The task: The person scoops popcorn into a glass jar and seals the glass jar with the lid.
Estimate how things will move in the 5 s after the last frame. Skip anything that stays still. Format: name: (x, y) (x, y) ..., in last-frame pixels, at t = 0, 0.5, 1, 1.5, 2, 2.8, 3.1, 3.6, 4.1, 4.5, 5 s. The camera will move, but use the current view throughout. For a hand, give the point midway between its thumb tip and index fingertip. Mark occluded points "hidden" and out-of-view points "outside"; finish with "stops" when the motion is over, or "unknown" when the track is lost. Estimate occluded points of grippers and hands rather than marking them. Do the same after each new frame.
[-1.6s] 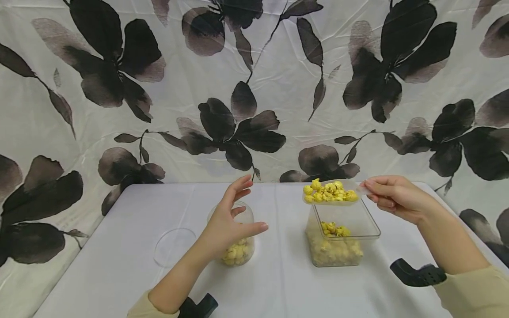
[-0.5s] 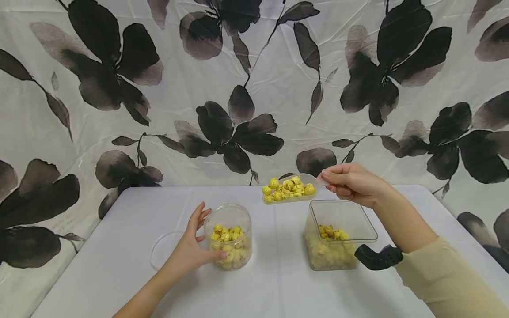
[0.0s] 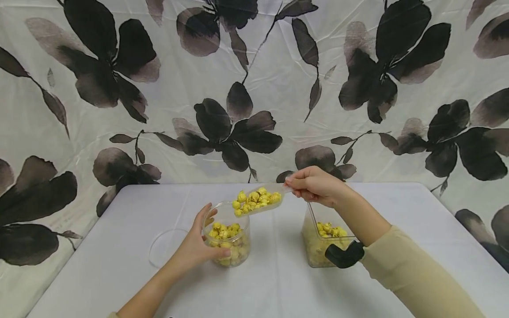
clear plastic scoop: (261, 200) (250, 205) (242, 204) (236, 212) (241, 211) (259, 209) (265, 206) (279, 199) (297, 189) (315, 185) (334, 183)
left hand: (215, 224) (217, 226) (216, 226) (216, 226) (217, 226) (216, 226) (214, 225) (208, 218) (206, 210) (213, 204) (242, 202)
right hand: (277, 186) (258, 188) (249, 192) (241, 202) (254, 200) (274, 198) (282, 196) (297, 190) (315, 183) (334, 180) (353, 178)

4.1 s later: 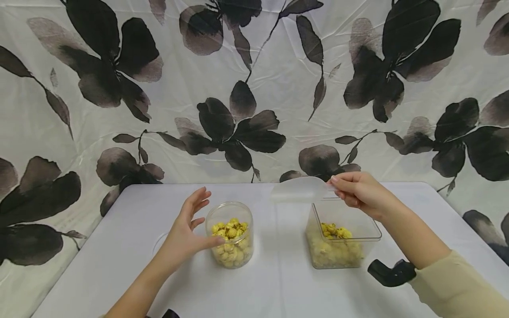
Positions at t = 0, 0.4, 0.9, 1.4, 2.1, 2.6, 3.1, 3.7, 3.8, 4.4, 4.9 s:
clear plastic scoop: (301, 189) (320, 186) (339, 184) (350, 191) (339, 221) (332, 233) (339, 224) (336, 228) (336, 226) (346, 228) (342, 229)
left hand: (209, 211) (216, 204) (246, 203) (288, 213) (314, 220) stops
right hand: (320, 184) (339, 181) (359, 178) (369, 182) (334, 210) (329, 226) (339, 218) (336, 221) (338, 219) (344, 215) (342, 217)

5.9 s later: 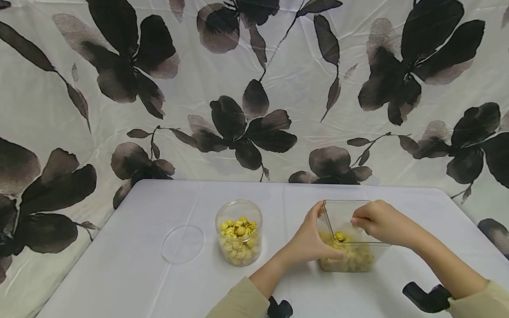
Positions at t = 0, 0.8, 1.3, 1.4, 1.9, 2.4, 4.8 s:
clear plastic scoop: (346, 238) (347, 236) (349, 235) (350, 234) (349, 231) (348, 227) (355, 230)
right hand: (345, 225) (344, 226) (352, 221) (354, 222) (353, 219) (351, 215) (366, 212)

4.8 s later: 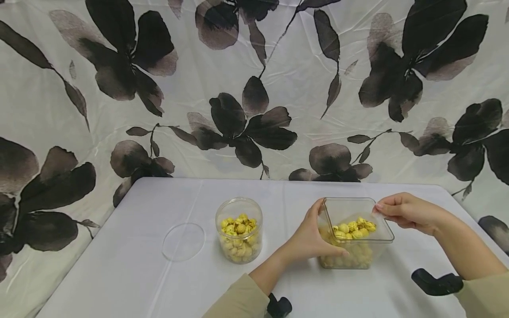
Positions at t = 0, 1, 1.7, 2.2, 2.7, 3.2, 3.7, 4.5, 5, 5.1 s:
clear plastic scoop: (355, 228) (359, 228) (355, 219) (352, 215) (352, 213) (355, 213) (358, 213) (360, 210) (360, 206) (361, 206)
right hand: (366, 210) (377, 216) (375, 213) (367, 211) (370, 206) (375, 208) (378, 209) (381, 207) (380, 204) (381, 203)

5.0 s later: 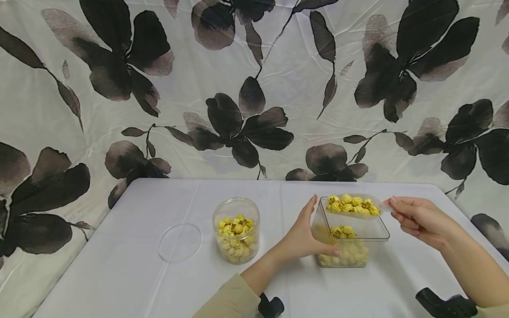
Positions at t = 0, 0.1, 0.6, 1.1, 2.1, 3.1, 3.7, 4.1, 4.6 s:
clear plastic scoop: (356, 206) (357, 205) (357, 200) (352, 195) (328, 182) (278, 190) (261, 199) (255, 203) (256, 200)
left hand: (319, 219) (319, 218) (314, 212) (300, 201) (218, 201) (225, 218) stops
right hand: (376, 203) (377, 202) (377, 197) (371, 191) (347, 177) (298, 179) (277, 185) (270, 185) (267, 184)

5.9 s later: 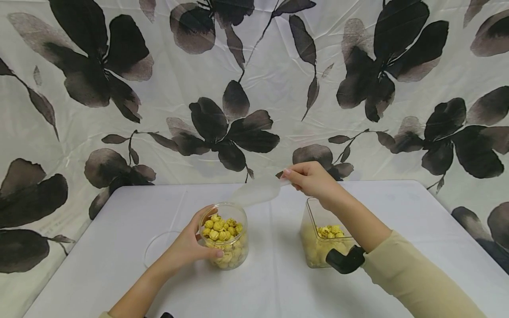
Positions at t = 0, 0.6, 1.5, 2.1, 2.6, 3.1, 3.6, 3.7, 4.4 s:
clear plastic scoop: (258, 191) (280, 184) (323, 185) (332, 192) (337, 196) (338, 210) (333, 225) stops
right hand: (275, 175) (300, 173) (341, 179) (352, 185) (355, 187) (350, 197) (336, 210) (335, 213) (338, 205)

